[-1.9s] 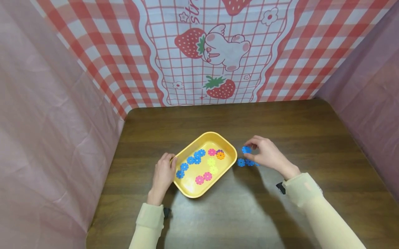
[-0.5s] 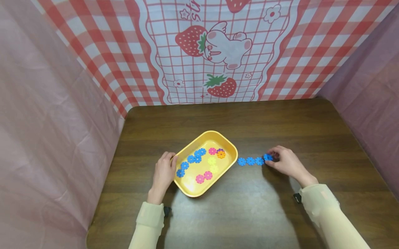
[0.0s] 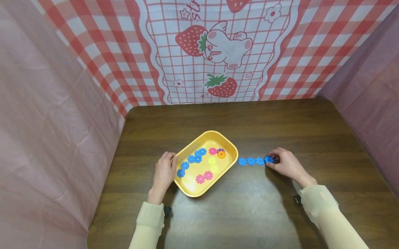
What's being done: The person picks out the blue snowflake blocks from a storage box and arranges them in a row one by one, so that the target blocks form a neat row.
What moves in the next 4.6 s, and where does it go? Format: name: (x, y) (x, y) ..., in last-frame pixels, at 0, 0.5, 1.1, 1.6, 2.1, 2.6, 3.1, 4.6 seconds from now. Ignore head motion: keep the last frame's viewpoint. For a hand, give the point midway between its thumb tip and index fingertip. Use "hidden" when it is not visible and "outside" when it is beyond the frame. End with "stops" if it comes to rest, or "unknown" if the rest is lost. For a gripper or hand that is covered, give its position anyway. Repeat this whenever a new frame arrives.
right hand: (270, 159) (270, 160) (269, 159) (264, 151) (245, 142) (227, 140) (214, 143) (195, 160)

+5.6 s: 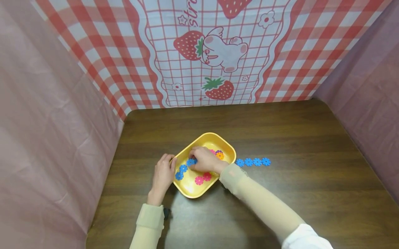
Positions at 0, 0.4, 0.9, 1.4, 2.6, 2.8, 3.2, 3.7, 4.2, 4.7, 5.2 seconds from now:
blue snowflake block: (191, 163) (199, 154) (209, 148) (218, 144) (259, 146) (262, 148) (267, 153) (272, 158) stops
right hand: (193, 162) (200, 154) (211, 149) (220, 146) (260, 147) (263, 149) (268, 153) (274, 157) (275, 160) (275, 160) (275, 154)

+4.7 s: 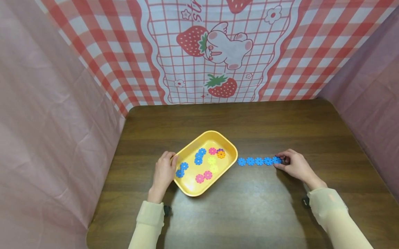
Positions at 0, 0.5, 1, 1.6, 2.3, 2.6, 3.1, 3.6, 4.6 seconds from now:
right hand: (278, 160) (278, 154) (267, 145) (245, 137) (217, 142) (210, 146) (203, 152) (201, 155) (200, 156)

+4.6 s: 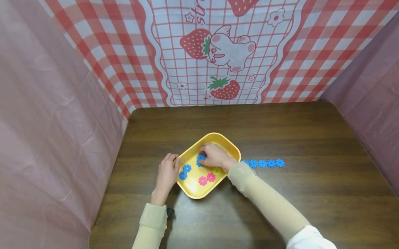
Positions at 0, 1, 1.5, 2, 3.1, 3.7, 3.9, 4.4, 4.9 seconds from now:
blue snowflake block: (202, 158) (214, 152) (226, 149) (237, 146) (269, 149) (280, 154) (282, 156) (287, 160) (290, 162)
right hand: (203, 158) (215, 154) (227, 150) (238, 148) (269, 149) (281, 153) (283, 155) (288, 159) (290, 161)

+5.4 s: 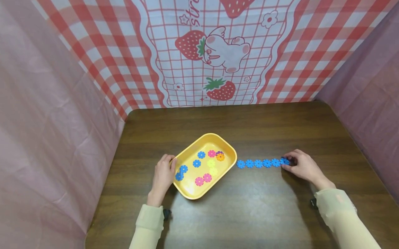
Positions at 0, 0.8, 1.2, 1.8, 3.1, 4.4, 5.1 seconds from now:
right hand: (285, 161) (275, 149) (262, 145) (234, 142) (206, 152) (205, 156) (209, 153)

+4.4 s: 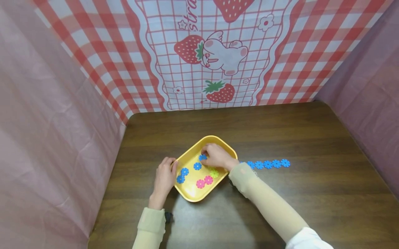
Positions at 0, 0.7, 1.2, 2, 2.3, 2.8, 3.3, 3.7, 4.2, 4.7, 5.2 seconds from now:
blue snowflake block: (203, 158) (206, 155) (217, 152) (247, 149) (257, 149) (275, 152) (284, 158) (291, 160) stops
right hand: (205, 158) (209, 155) (219, 152) (249, 150) (259, 150) (276, 152) (286, 157) (292, 160) stops

